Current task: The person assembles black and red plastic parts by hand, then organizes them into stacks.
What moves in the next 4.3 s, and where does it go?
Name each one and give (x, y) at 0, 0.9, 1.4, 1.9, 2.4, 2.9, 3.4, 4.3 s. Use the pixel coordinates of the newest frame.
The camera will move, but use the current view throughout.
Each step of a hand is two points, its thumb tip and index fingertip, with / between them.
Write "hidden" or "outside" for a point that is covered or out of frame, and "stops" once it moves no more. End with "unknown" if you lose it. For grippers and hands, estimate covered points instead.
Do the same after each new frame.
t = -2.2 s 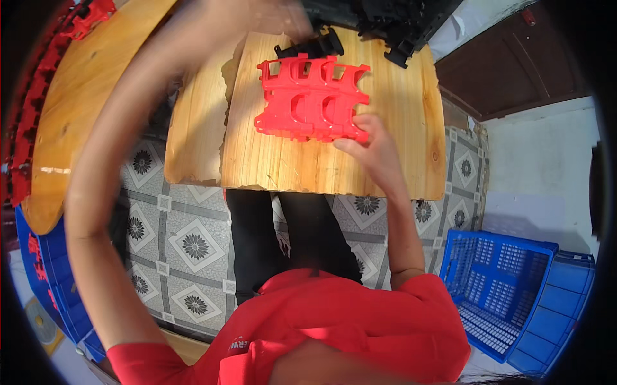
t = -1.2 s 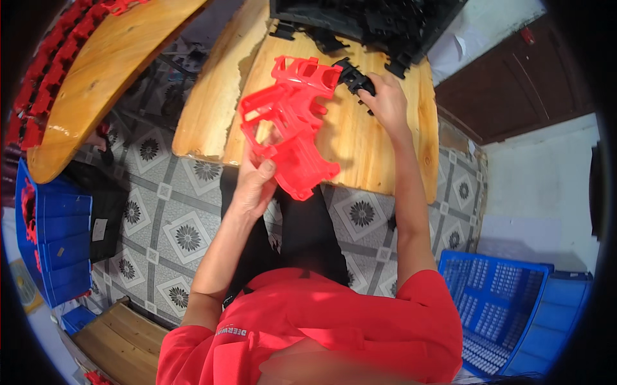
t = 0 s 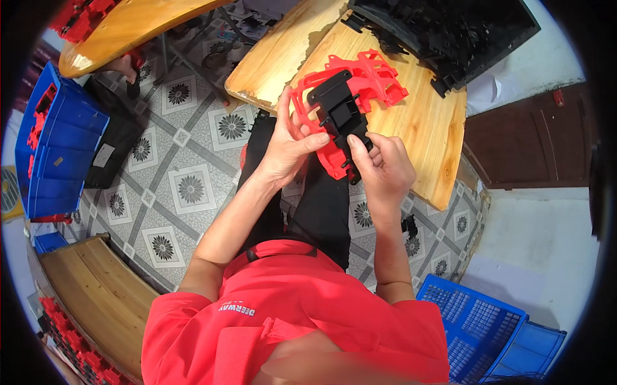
red plastic shell: (316, 127) (327, 98) outside outside outside stops
red plastic shell: (352, 82) (352, 82) (352, 82) (352, 82) (388, 112) (327, 144) (303, 141) (295, 130)
black plastic chassis: (342, 117) (315, 111) outside hidden hidden hidden hidden hidden
black plastic chassis: (389, 43) (389, 43) (389, 43) (389, 43) (389, 43) (397, 53) (386, 107) (315, 117)
left hand: (327, 138)/(289, 86) (311, 101)/(272, 73) outside outside (378, 73)/(367, 31) (311, 105)/(321, 103) (284, 112)/(291, 102) (298, 112)/(275, 86)
right hand: (351, 141)/(368, 136) (336, 116)/(347, 83) (380, 126)/(379, 103) (406, 100)/(419, 98) (418, 116)/(421, 110) (398, 73)/(397, 61) (400, 106)/(397, 96) (317, 145)/(340, 127)

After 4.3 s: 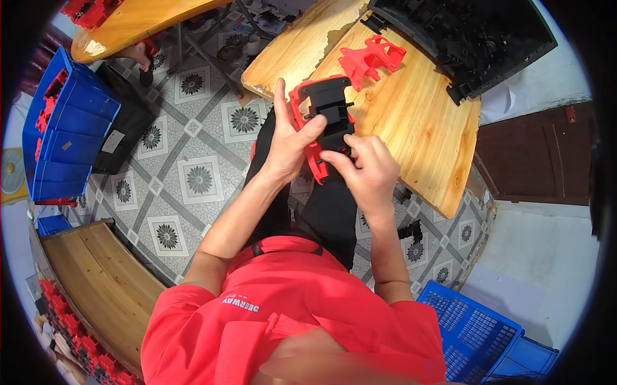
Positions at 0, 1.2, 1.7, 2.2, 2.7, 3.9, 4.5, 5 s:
red plastic shell: (310, 130) outside outside hidden hidden hidden hidden hidden
red plastic shell: (371, 60) (367, 58) (338, 64) (335, 83) (335, 96) hidden hidden hidden
black plastic chassis: (457, 92) (457, 92) (454, 56) (359, 85) (354, 101) hidden hidden hidden
left hand: (315, 112)/(293, 84) (341, 9)/outside (318, 49)/(328, 46) (337, 96)/(325, 57) (353, 113)/(331, 63) unknown
right hand: (332, 147)/(357, 131) (369, 53)/(374, 47) (449, 49)/(455, 44) (372, 103)/(367, 86) (376, 74)/(371, 64) (402, 90)/(398, 81) (458, 222)/(459, 221) (407, 152)/(421, 150)

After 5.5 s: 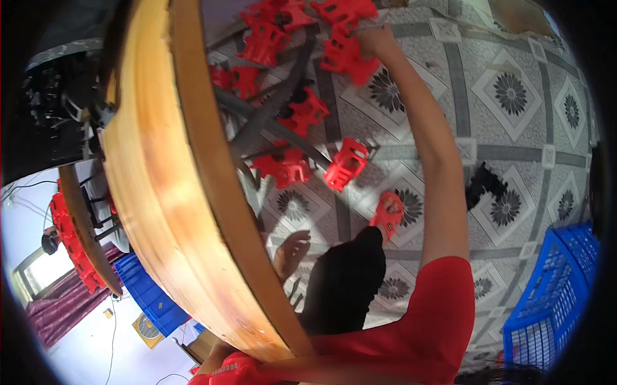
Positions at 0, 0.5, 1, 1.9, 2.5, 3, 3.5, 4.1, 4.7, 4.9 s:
bunch of red plastic shells: (347, 53) (347, 117) (500, 166) (137, 205) (107, 184) stops
red plastic shell: (346, 164) (346, 164) (447, 189) (127, 182) (148, 247) (141, 273) stops
black plastic chassis: (434, 137) (434, 137) (434, 137) (434, 137) (434, 137) (434, 137) (434, 137) (455, 204) (103, 321) (156, 254)
black plastic chassis: (473, 193) (473, 193) (473, 193) (473, 193) (473, 193) (473, 193) (473, 193) (459, 223) outside (179, 367)
black plastic chassis: (490, 181) (490, 181) (490, 181) (490, 181) (490, 181) (490, 181) (490, 181) (474, 198) (130, 244) (92, 167)
left hand: (308, 245)/(306, 232) (325, 183)/(322, 188) (432, 249)/(430, 197) (121, 215)/(110, 190) (140, 248)/(122, 225) (150, 346)/(118, 327) (456, 251)/(443, 221) (467, 203)/(462, 198) outside/(135, 332) (141, 278)/(162, 261)
right hand: (367, 50)/(358, 33) (347, 112)/(357, 84) (493, 198)/(515, 184) (49, 285)/(18, 211) (249, 340)/(260, 344) (399, 337)/(402, 341) (494, 261)/(498, 253) (482, 207)/(480, 206) (79, 346)/(99, 219) (68, 213)/(97, 161)

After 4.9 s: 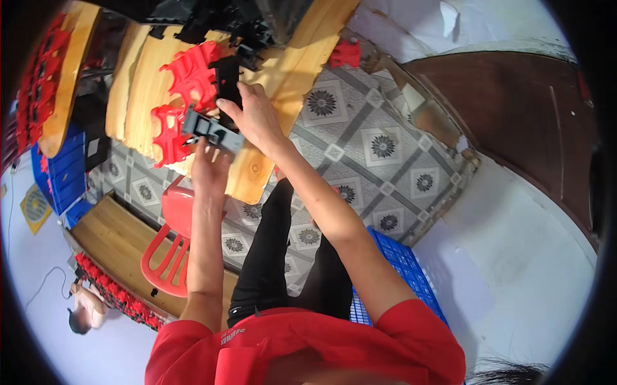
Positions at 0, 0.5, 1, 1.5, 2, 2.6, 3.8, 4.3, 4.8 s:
black plastic chassis: (212, 131) (227, 120) hidden hidden hidden hidden hidden hidden hidden
black plastic chassis: (254, 172) (252, 156) stops
black plastic chassis: (228, 85) (259, 103) stops
red plastic shell: (344, 54) (344, 54) (334, 50) (347, 72) hidden hidden hidden hidden hidden
bunch of red plastic shells: (301, 34) (301, 34) (301, 34) (301, 34) (301, 34) (288, 25) (176, 193) (163, 120) hidden
left hand: (200, 140)/(210, 135) (309, 123)/(290, 105) (290, 116)/(276, 97) (271, 157)/(243, 166) (323, 158)/(324, 155) (289, 30)/(256, 34) (177, 216)/(163, 219) (166, 170)/(148, 168) (202, 131)/(191, 127)
right hand: (224, 104)/(241, 91) (359, 92)/(363, 81) (347, 61)/(335, 41) (337, 94)/(344, 77) (327, 58)/(338, 55) (320, 36)/(303, 25) (181, 156)/(149, 181) (115, 105)/(97, 93) (340, 70)/(327, 55)

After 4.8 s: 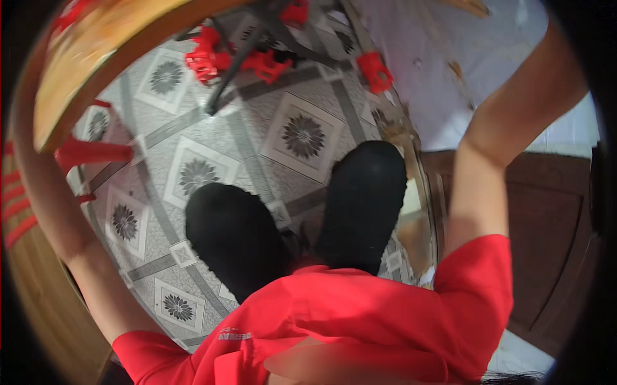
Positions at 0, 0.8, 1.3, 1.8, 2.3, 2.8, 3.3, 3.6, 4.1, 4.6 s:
red plastic shell: (374, 72) (354, 114) (364, 136) hidden hidden hidden hidden hidden hidden hidden
red shell and black chassis bunch: (268, 64) (242, 60) (239, 84) (132, 227) hidden hidden hidden hidden hidden hidden
bunch of red plastic shells: (205, 56) (205, 56) (205, 56) (205, 56) (205, 56) (205, 56) (183, 57) (149, 139) (187, 174) (193, 177)
red plastic shell: (295, 13) (295, 13) (295, 13) (295, 13) (295, 13) (295, 13) (295, 13) (295, 13) (295, 13) (270, 5)
left hand: (122, 6)/outside (268, 88)/(271, 52) (273, 108)/(275, 98) (128, 218)/(102, 204) unknown
right hand: (507, 1)/outside (363, 131)/(369, 121) (392, 167)/(397, 150) unknown

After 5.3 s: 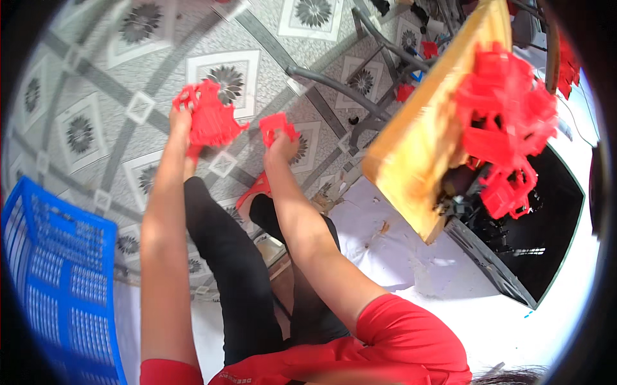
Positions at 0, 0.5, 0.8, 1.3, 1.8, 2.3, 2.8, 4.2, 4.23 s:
bunch of red plastic shells: (209, 116) (104, 278) hidden (541, 138) (519, 127) (561, 88) hidden hidden hidden
red plastic shell: (278, 129) (295, 297) hidden (571, 248) (566, 209) hidden hidden hidden hidden
red plastic shell: (429, 49) (429, 49) (429, 49) (429, 49) (429, 49) (429, 49) (429, 49) (448, 54) (446, 57)
left hand: (190, 104)/(187, 96) (62, 265)/(52, 235) unknown
right hand: (278, 127)/(288, 128) (275, 275)/(298, 219) (518, 332)/(553, 267) (541, 233)/(552, 231) (545, 178)/(545, 185) unknown

